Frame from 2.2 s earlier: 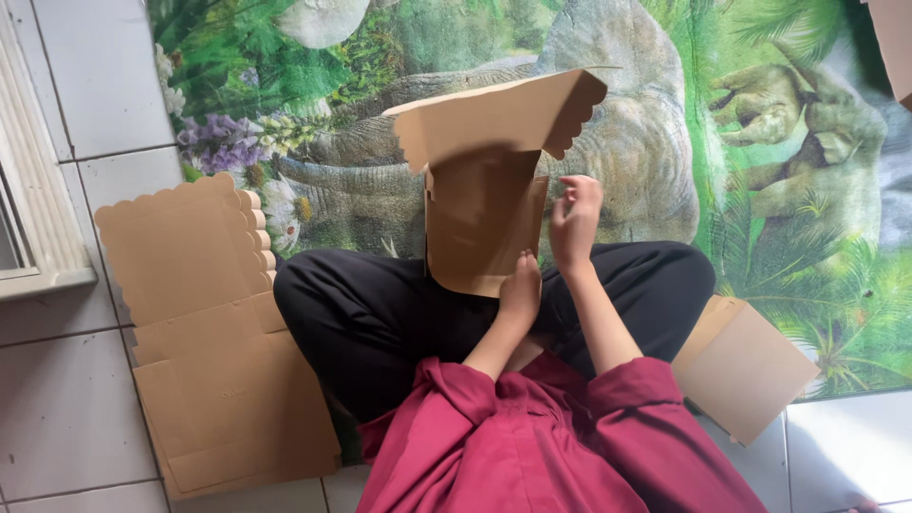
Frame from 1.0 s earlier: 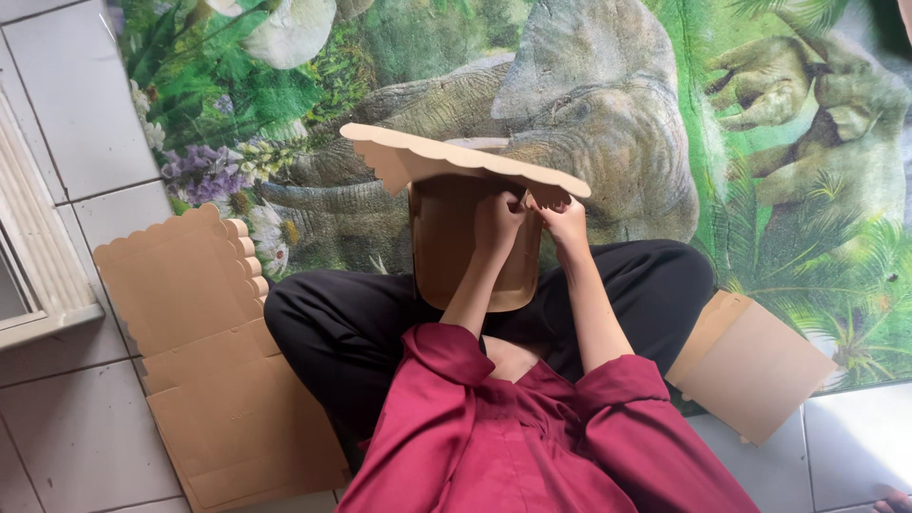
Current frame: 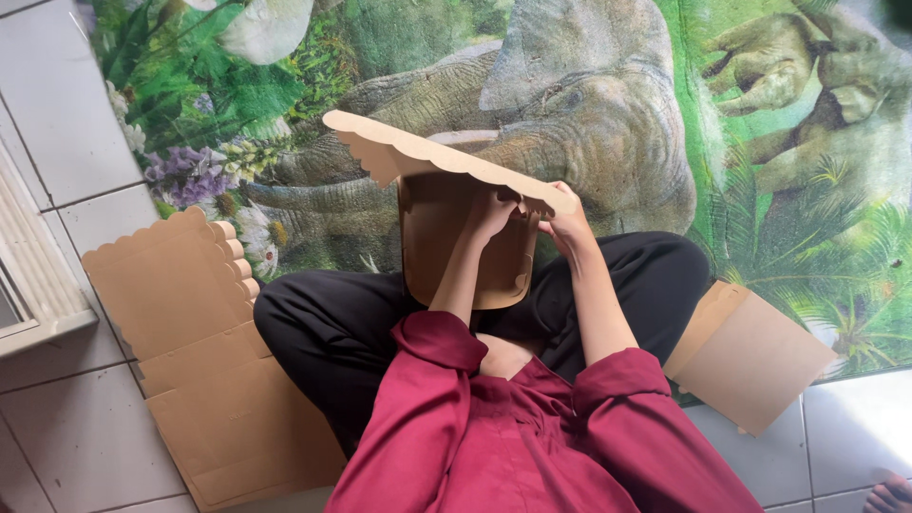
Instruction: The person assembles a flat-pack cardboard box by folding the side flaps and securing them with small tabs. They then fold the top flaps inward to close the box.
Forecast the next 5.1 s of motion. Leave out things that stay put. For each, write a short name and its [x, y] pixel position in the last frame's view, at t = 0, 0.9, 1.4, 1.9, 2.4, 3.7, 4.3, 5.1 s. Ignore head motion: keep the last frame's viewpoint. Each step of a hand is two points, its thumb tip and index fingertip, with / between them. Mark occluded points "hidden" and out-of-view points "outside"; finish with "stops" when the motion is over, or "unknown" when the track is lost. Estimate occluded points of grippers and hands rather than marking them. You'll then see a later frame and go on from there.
right hand: [530, 191]/[536, 191] [511, 198]/[522, 183] stops

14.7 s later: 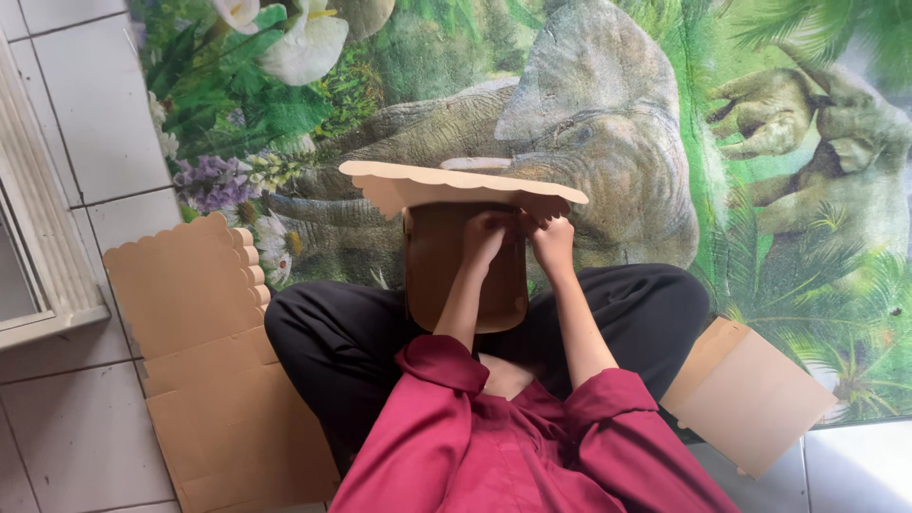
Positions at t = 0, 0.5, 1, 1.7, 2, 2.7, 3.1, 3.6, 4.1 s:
brown cardboard box with scalloped lid: [460, 229] [463, 226] [465, 218] [479, 221] [472, 216] [475, 225] [478, 227] [469, 226] [473, 267]
left hand: [508, 228]/[515, 218] [515, 219]/[497, 218] [524, 235]/[526, 216] [440, 250]/[438, 237] [429, 234]/[404, 226] [421, 233]/[422, 234] [420, 236]/[421, 242] [403, 210]/[374, 187] [401, 244]/[403, 224]
right hand: [525, 215]/[527, 222] [528, 223]/[531, 224] [524, 205]/[528, 214] [523, 207]/[538, 216] [524, 207]/[535, 217] [516, 223]/[534, 222] [520, 214]/[533, 225] [526, 200]/[536, 195] [517, 243]/[515, 213]

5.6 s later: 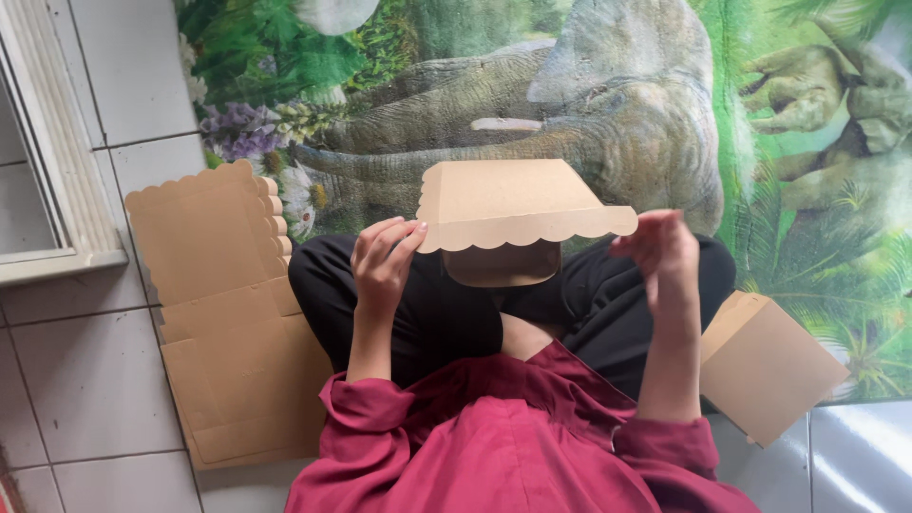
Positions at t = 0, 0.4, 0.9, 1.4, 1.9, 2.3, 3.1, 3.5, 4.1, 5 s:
left hand: [424, 231]/[427, 229] [419, 234]/[426, 232] [408, 233]/[411, 228] [596, 255]/[582, 235] [594, 236]/[588, 232] [597, 238]/[589, 221] [587, 256]/[578, 245] [567, 273]/[566, 271] [583, 292]/[561, 275] [582, 258]/[555, 248]
right hand: [675, 214]/[636, 220] [622, 229]/[617, 223] [607, 228]/[602, 228] [597, 248]/[599, 250] [609, 244]/[611, 233] [606, 241]/[610, 231] [594, 255]/[601, 241] [600, 252]/[587, 247] [578, 256]/[580, 246] [588, 250]/[582, 246]

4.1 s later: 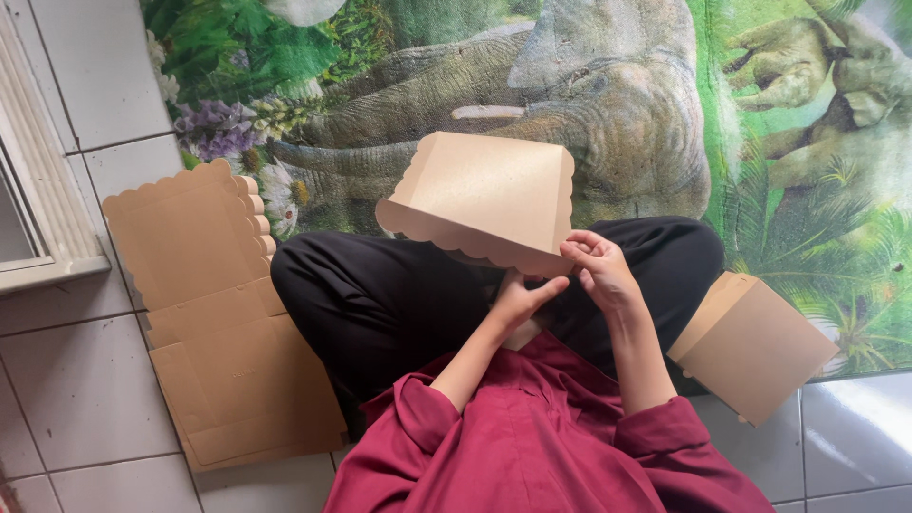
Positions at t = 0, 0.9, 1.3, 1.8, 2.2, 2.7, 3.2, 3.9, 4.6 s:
brown cardboard box with scalloped lid: [483, 197] [486, 193] [490, 191] [492, 192] [501, 198] [499, 193] [494, 186] [480, 159] [477, 157]
left hand: [569, 281]/[548, 265] [566, 247]/[541, 237] [571, 246]/[545, 237] [578, 247]/[560, 241] [386, 198]/[424, 214] [431, 225]/[426, 214] [431, 239]/[422, 221] [418, 201]/[418, 196] [397, 200]/[401, 196]
right hand: [564, 245]/[566, 234] [574, 238]/[569, 234] [568, 239]/[582, 232] [571, 240]/[579, 230] [575, 244]/[586, 230] [556, 235]/[554, 214] [482, 273]/[455, 229] [468, 240]/[440, 200] [464, 225]/[437, 189]

